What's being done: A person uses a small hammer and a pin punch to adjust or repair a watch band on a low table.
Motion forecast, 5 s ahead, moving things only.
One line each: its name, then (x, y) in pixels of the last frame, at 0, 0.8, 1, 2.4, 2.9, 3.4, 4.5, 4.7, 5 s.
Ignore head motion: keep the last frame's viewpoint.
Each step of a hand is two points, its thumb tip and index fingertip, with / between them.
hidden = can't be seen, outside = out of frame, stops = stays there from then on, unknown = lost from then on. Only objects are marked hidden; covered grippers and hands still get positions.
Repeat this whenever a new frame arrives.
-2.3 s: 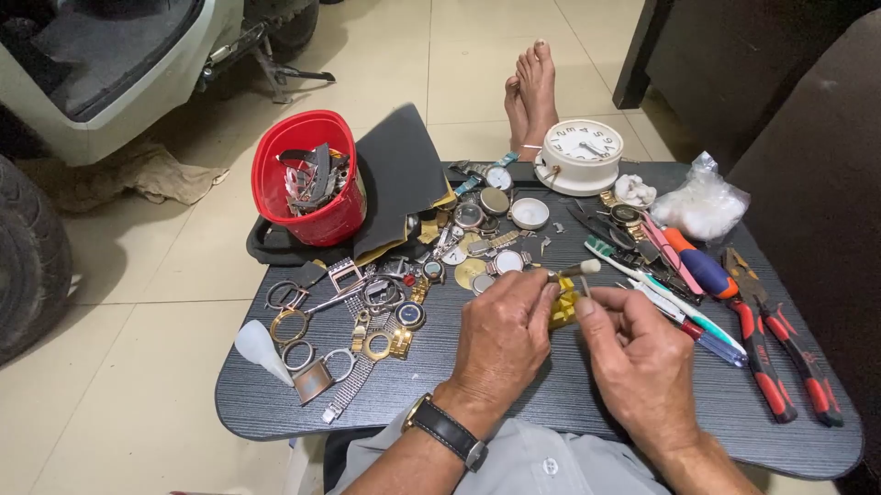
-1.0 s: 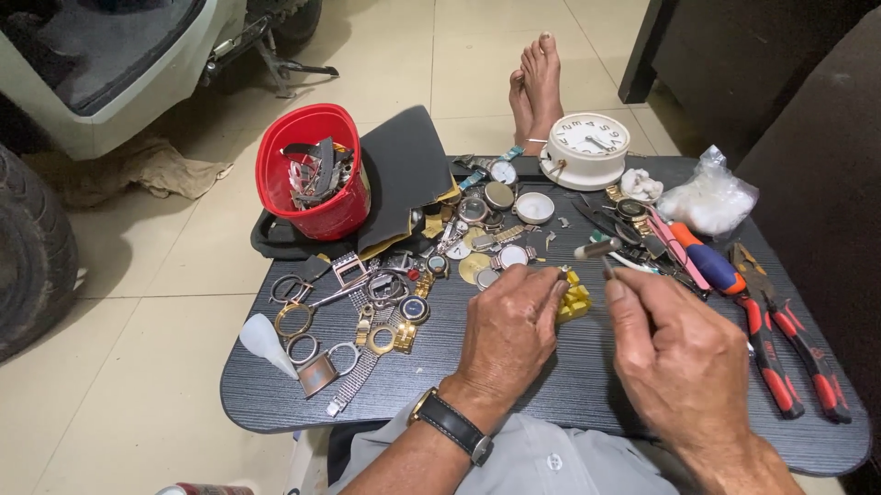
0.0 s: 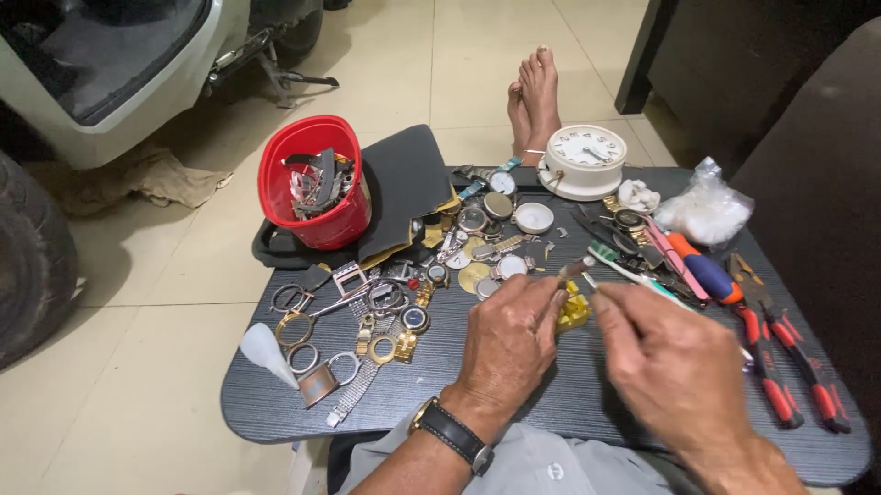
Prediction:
metal watch band piece: hidden hidden hidden (526, 262) (526, 264) (531, 269) (542, 277) stops
left hand: (554, 301)/(563, 283) (551, 295)/(554, 290) (549, 294)/(552, 292) (521, 275)/(531, 277) (521, 275)/(529, 280) (528, 281)/(536, 291) (537, 286)/(547, 286) stops
right hand: (608, 309)/(598, 296) (598, 307)/(595, 312) (605, 308)/(591, 302) (576, 300)/(585, 294) (577, 293)/(590, 295) (578, 296)/(585, 293) stops

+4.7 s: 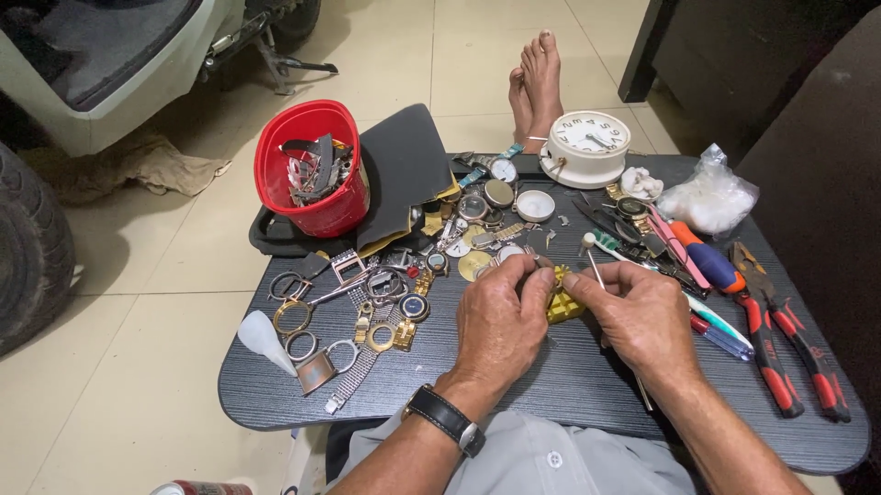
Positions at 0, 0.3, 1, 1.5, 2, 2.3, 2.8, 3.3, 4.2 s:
left hand: (539, 272)/(547, 271) (540, 271)/(547, 270) (543, 269)/(551, 267) (545, 269)/(551, 265) (546, 270)/(555, 268) (548, 270)/(558, 270) (561, 269)/(563, 272) (562, 281)/(563, 270) (560, 283)/(564, 273)
right hand: (573, 287)/(585, 285) (573, 285)/(586, 283) (573, 285)/(586, 283) (572, 284)/(586, 282) (572, 286)/(585, 284) (573, 285)/(586, 283) (577, 284)/(586, 282) (605, 292)/(602, 291) (620, 288)/(618, 278)

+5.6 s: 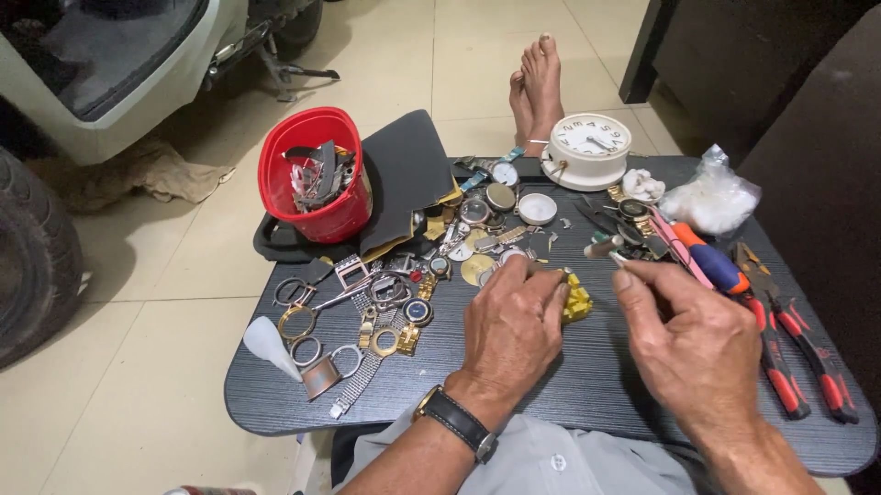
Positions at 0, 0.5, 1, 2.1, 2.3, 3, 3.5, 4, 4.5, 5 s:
small watchmaker's hammer: (615, 260) (609, 276) (597, 272) (590, 269) (589, 269) (596, 268) (587, 280) (624, 277) (621, 275) (607, 295)
yellow watch band holder block: (574, 297) (568, 298) (564, 297) (570, 295) (569, 294) (560, 280) (555, 281) (594, 282) stops
metal watch band piece: hidden hidden hidden hidden hidden hidden (524, 236) (537, 248) stops
left hand: (559, 290)/(562, 283) (541, 282)/(543, 279) (536, 269)/(544, 271) (534, 282)/(550, 274) (547, 287)/(549, 277) (522, 256)/(528, 256) (511, 242)/(513, 245) (512, 273)/(497, 252) (513, 264)/(502, 265) (534, 275)/(514, 276)
right hand: (628, 283)/(629, 269) (619, 300)/(612, 297) (575, 295)/(594, 289) (586, 286)/(590, 293) (587, 289)/(591, 294) (591, 288)/(596, 293) (546, 311)/(584, 283) (596, 308)/(634, 276) (628, 302)/(630, 291) (616, 317)/(630, 308)

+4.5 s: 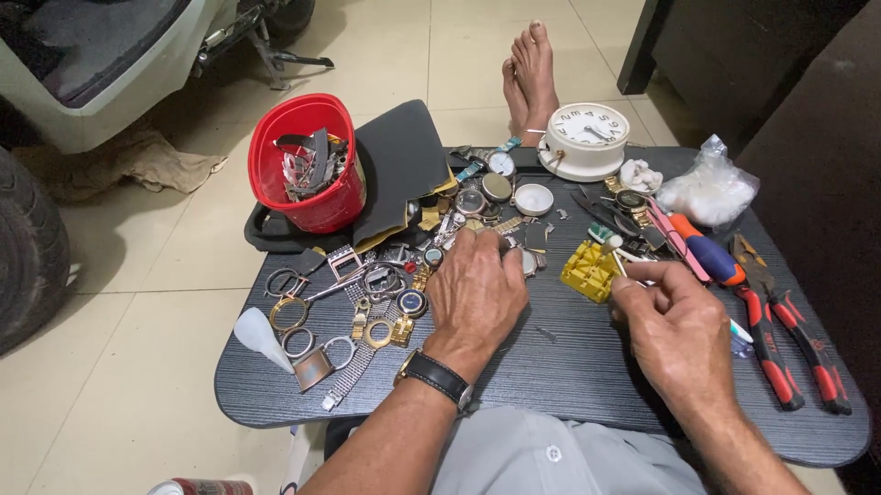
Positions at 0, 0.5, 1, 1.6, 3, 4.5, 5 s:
small watchmaker's hammer: (618, 263) (603, 283) (517, 300) (559, 295) (662, 363) stops
silver watch with white dial: (526, 263) (526, 263) (526, 263) (526, 263) (554, 269) (542, 284) (540, 292)
left hand: (510, 252)/(498, 253) (531, 263)/(511, 264) (466, 223)/(462, 231) (473, 225)/(469, 233) (533, 272)/(531, 289) (509, 270)/(516, 256) (544, 285)/(540, 281)
right hand: (624, 290)/(626, 280) (612, 306)/(626, 297) (536, 311)/(534, 309) (582, 317)/(580, 315) (553, 275)/(546, 272) (560, 282)/(551, 261) (551, 282)/(539, 273)

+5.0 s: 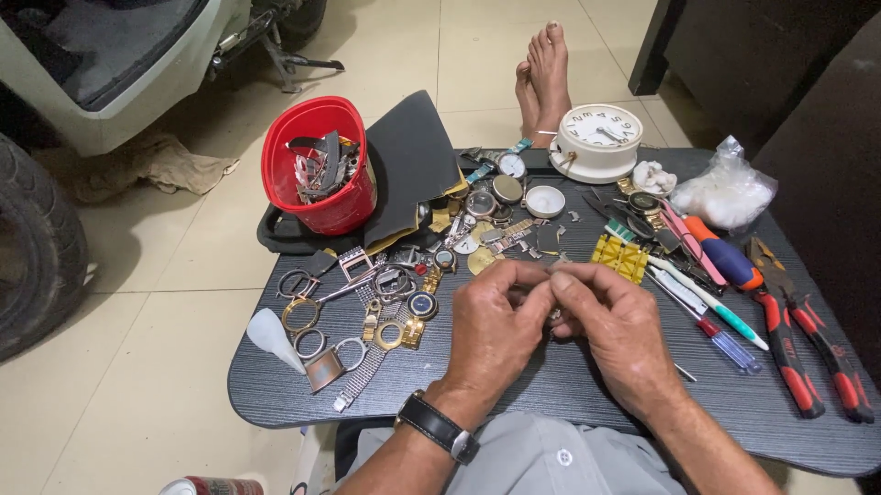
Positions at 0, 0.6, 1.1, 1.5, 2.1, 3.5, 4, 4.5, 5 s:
silver watch with white dial: (551, 297) (547, 279) (536, 281) (528, 274) (532, 278) (517, 272) (521, 275) (527, 278) (526, 263)
left hand: (554, 290)/(550, 286) (552, 292)/(542, 274) (525, 269)/(523, 260) (516, 268)/(523, 252) (527, 278)/(531, 259) (505, 268)/(511, 251) (514, 272)/(520, 258) (532, 279)/(530, 266) (512, 262)/(511, 257)
right hand: (560, 287)/(548, 277) (573, 279)/(571, 274) (561, 290)/(548, 278) (565, 288)/(555, 285) (559, 288)/(555, 290) (561, 266)/(560, 272) (554, 280)/(554, 280) (553, 283)/(551, 285) (550, 276)/(550, 277)

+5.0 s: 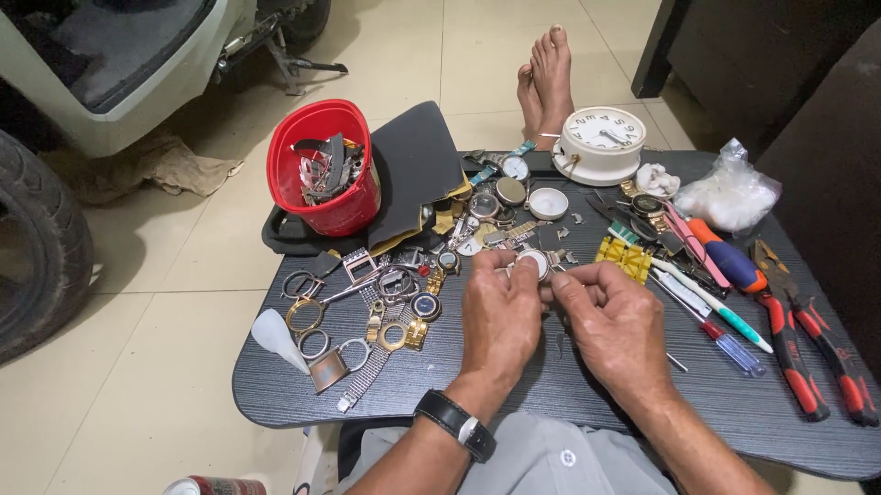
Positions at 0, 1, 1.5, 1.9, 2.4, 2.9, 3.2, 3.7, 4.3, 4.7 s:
silver watch with white dial: (531, 265) (529, 271) (535, 275) (537, 274) (539, 279) stops
left hand: (518, 264)/(516, 259) (525, 268)/(527, 260) (529, 271)/(538, 263) (538, 274)/(539, 262) (551, 287)/(546, 268) (549, 287)/(548, 272) (548, 289)/(548, 274) (552, 294)/(554, 280) (552, 292)/(553, 276) (549, 286)/(548, 272)
right hand: (556, 278)/(556, 279) (560, 281)/(565, 284) (561, 279)/(565, 282) (568, 275)/(572, 276) (574, 287)/(567, 279) (568, 283)/(565, 273) (571, 283)/(570, 275) stops

